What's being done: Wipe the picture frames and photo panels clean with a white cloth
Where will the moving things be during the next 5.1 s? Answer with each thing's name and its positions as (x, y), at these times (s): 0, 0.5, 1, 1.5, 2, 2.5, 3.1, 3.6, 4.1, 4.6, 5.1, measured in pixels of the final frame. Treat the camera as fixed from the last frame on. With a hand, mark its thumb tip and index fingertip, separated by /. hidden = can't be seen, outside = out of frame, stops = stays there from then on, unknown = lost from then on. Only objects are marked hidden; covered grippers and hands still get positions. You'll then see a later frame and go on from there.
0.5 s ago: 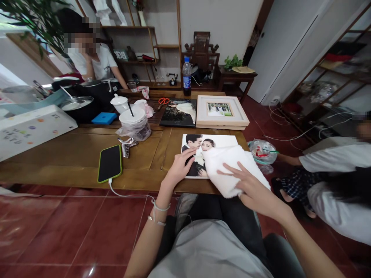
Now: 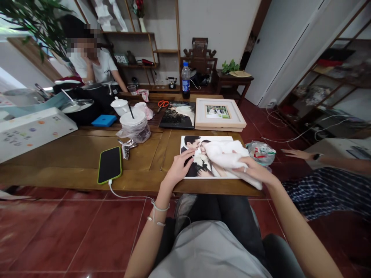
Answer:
white cloth: (230, 158) (224, 144) (231, 183) (228, 141) (228, 167) (230, 160) (221, 153) (227, 177) (216, 138) (222, 165) (235, 149)
right hand: (235, 169)/(231, 168) (226, 160)/(212, 156) (254, 205)/(235, 208) (231, 151)/(221, 149) (243, 191)/(221, 191) (243, 180)/(225, 179) (226, 173)/(209, 171) (249, 199)/(233, 205) (216, 152)/(202, 148) (233, 187)/(214, 188) (234, 164)/(222, 158)

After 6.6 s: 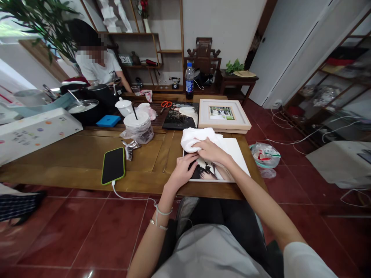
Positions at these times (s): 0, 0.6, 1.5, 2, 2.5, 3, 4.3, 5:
white cloth: (200, 139) (245, 135) (232, 167) (231, 143) (234, 175) (226, 145) (224, 143) (228, 176)
right hand: (202, 152)/(190, 153) (249, 148)/(241, 145) (242, 192)/(228, 190) (233, 159)/(221, 155) (248, 201)/(235, 203) (233, 161)/(220, 158) (227, 158)/(215, 155) (241, 203)/(227, 203)

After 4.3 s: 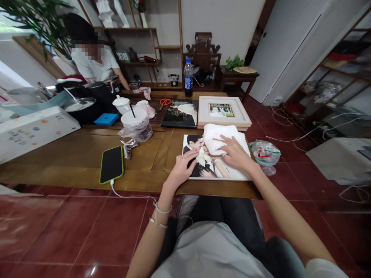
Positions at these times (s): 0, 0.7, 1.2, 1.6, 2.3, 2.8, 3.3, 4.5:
white cloth: (224, 141) (228, 174) (218, 139) (224, 153) (219, 144) (211, 154) (230, 169) (235, 141)
left hand: (197, 160)/(203, 155) (197, 160)/(203, 154) (198, 160)/(203, 154) (197, 160)/(203, 154) (197, 160)/(203, 155) (192, 154)/(196, 145) (196, 160)/(201, 152) (197, 159)/(203, 155)
right hand: (227, 156)/(215, 153) (241, 201)/(227, 201) (217, 154)/(207, 148) (225, 172)/(214, 168) (219, 158)/(209, 154) (212, 175)/(201, 171) (242, 194)/(226, 192) (230, 147)/(224, 144)

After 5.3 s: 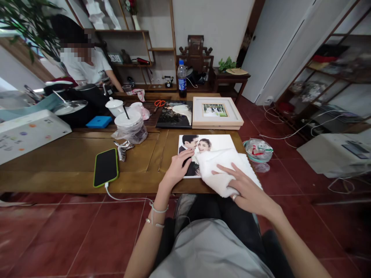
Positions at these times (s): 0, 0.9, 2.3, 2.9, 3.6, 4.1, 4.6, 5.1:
white cloth: (227, 171) (226, 164) (223, 171) (222, 146) (219, 175) (225, 149) (219, 147) (225, 166)
right hand: (238, 195)/(224, 194) (237, 185)/(224, 185) (229, 195)/(219, 196) (227, 157)/(220, 154) (225, 197)/(216, 199) (231, 158)/(226, 156) (217, 163)/(210, 161) (239, 181)/(234, 179)

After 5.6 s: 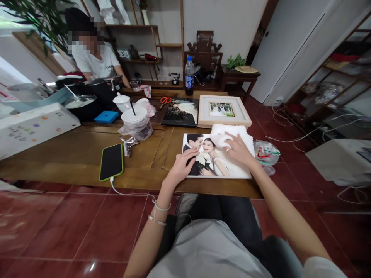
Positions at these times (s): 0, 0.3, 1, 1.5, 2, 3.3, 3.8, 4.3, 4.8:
white cloth: (231, 139) (227, 157) (235, 142) (215, 178) (236, 148) (229, 170) (225, 140) (230, 167) (232, 139)
left hand: (196, 158)/(203, 154) (196, 158)/(202, 152) (196, 157)/(202, 149) (193, 153)/(198, 146) (198, 159)/(202, 152) stops
right hand: (226, 147)/(220, 146) (227, 176)/(219, 177) (227, 150)/(221, 148) (222, 204)/(212, 205) (235, 147)/(229, 146) (239, 188)/(232, 188) (222, 148)/(217, 149) (241, 184)/(235, 183) (232, 147)/(228, 148)

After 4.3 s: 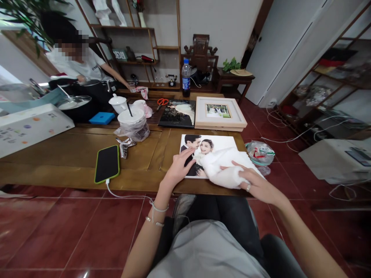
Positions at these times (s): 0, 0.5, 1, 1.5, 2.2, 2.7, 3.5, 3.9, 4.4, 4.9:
white cloth: (227, 167) (228, 140) (228, 167) (227, 156) (223, 154) (222, 168) (211, 157) (224, 174) (202, 137) (218, 142)
right hand: (238, 183)/(231, 183) (228, 147)/(225, 149) (233, 187)/(230, 190) (233, 173)/(230, 172) (224, 170)/(217, 169) (237, 190)/(233, 189) (215, 179)/(207, 180) (235, 199)/(229, 200) (204, 145)/(202, 147) (218, 150)/(217, 152)

